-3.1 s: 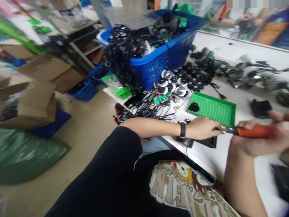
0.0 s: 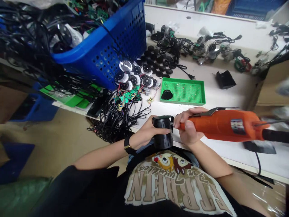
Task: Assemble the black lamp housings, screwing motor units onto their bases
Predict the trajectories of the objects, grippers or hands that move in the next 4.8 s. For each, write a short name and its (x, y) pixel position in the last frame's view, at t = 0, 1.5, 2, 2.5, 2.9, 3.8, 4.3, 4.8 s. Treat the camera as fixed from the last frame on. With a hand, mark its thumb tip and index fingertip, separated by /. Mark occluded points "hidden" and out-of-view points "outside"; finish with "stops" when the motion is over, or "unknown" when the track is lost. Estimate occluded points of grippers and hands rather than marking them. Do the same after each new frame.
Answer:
orange electric screwdriver: (219, 125) (225, 136) (219, 136) (226, 128) (247, 107) (216, 87) (204, 79) (204, 79)
black housing half shell: (162, 134) (162, 134) (161, 134) (160, 131) (160, 133) (160, 134) (162, 139) (161, 158)
black housing half with bracket: (163, 132) (164, 132) (163, 132) (162, 129) (162, 131) (162, 133) (163, 137) (165, 160)
left hand: (171, 131)/(166, 122) (168, 133)/(160, 120) (169, 132)/(159, 119) (168, 131)/(158, 114) (164, 133)/(160, 116) (163, 132)/(161, 118) (167, 131)/(165, 122) (157, 146)/(167, 143)
right hand: (185, 122)/(190, 112) (189, 127)/(197, 107) (183, 125)/(191, 115) (189, 121)/(194, 97) (215, 103)/(226, 85) unknown

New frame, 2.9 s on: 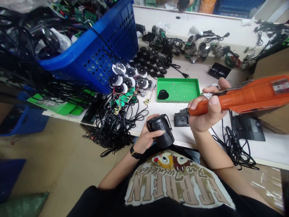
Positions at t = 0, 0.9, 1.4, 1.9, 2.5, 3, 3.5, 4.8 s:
orange electric screwdriver: (242, 99) (211, 83) (199, 76) stops
black housing half shell: (159, 133) (160, 135) (162, 138) (163, 157) (159, 160) (158, 149) (154, 137) (162, 126)
black housing half with bracket: (161, 131) (162, 133) (163, 137) (167, 160) (165, 170) (161, 175) (215, 134) (200, 111)
motor unit with wired circuit board: hidden hidden hidden hidden (161, 148) (161, 147) (156, 136) (162, 128)
left hand: (164, 132)/(158, 116) (162, 132)/(159, 118) (166, 130)/(164, 121) (158, 146)/(168, 142) (153, 151)/(159, 149) (149, 139)/(157, 133) (141, 125)/(156, 117) (152, 113)/(161, 109)

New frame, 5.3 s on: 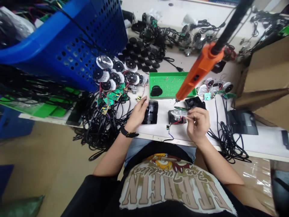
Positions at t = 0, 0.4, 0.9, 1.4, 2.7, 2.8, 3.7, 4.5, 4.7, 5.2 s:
orange electric screwdriver: (198, 71) (198, 71) (198, 71) (216, 65) (219, 55) (215, 64) (243, 110) (234, 114) (232, 113) (265, 110)
black round disc: (180, 110) (179, 112) (179, 116) (181, 115) (180, 115) (180, 115) (180, 116) (180, 116) (180, 116) (179, 111)
left hand: (149, 100)/(150, 97) (176, 121)/(171, 101) (180, 123)/(180, 108) (182, 102)/(182, 95) (170, 92)/(172, 90) (171, 99)/(174, 96) (181, 121)/(182, 111) (182, 121)/(182, 111) (181, 121)/(182, 112) (181, 118)/(181, 107)
right hand: (188, 115)/(188, 117) (188, 119)/(187, 121) (193, 117)/(194, 114) (186, 83)/(201, 72) (199, 71)/(218, 58) (205, 76)/(212, 66) (204, 104)/(205, 97) (193, 108)/(194, 100) (194, 107)/(196, 103) (219, 102)/(254, 73)

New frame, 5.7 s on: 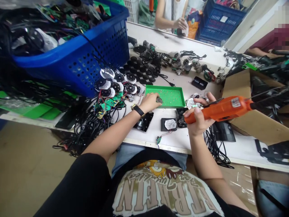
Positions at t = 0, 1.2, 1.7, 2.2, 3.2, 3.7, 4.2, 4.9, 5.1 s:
orange electric screwdriver: (219, 110) (214, 111) (216, 111) (224, 114) (199, 110) (200, 113) (198, 114) (189, 105) (190, 107)
motor unit with wired circuit board: (170, 124) (172, 121) (173, 123) (175, 120) (169, 123) (167, 122) (166, 121) (167, 124) (167, 125)
left hand: (160, 104)/(159, 98) (171, 129)/(171, 120) (172, 129)/(171, 118) (174, 124)/(174, 116) (171, 126)/(171, 121) stops
right hand: (196, 108)/(210, 93) (192, 110)/(201, 100) (193, 111)/(202, 100) (200, 112)/(209, 102) (184, 112)/(185, 110) (182, 113)/(182, 112) (177, 114)/(177, 113) (173, 108)/(175, 104) (175, 109)/(176, 106)

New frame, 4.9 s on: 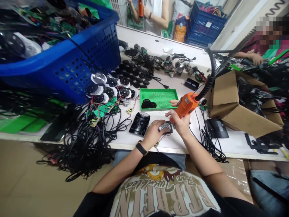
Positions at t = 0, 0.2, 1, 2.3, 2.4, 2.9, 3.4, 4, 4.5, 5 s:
orange electric screwdriver: (185, 107) (186, 109) (189, 110) (191, 109) (191, 109) (181, 104) (188, 109) (183, 111) (185, 113) (182, 117)
right hand: (170, 111)/(171, 107) (172, 111)/(173, 109) (170, 115)/(173, 116) unknown

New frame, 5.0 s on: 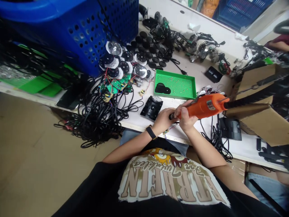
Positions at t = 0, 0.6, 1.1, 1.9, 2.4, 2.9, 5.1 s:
orange electric screwdriver: (204, 107) (236, 107) (223, 104) (223, 100) (229, 102) (225, 103) (213, 122)
left hand: (175, 118)/(177, 115) (179, 119)/(179, 112) (178, 118)/(178, 111) (178, 118)/(178, 111) (180, 118)/(180, 112) (179, 118)/(179, 112) (175, 125)/(172, 126)
right hand: (182, 106)/(182, 105) (208, 104)/(205, 101) (203, 102)/(201, 100) (201, 100)/(200, 97) (205, 102)/(203, 99) (203, 102)/(201, 100) (210, 114)/(204, 105)

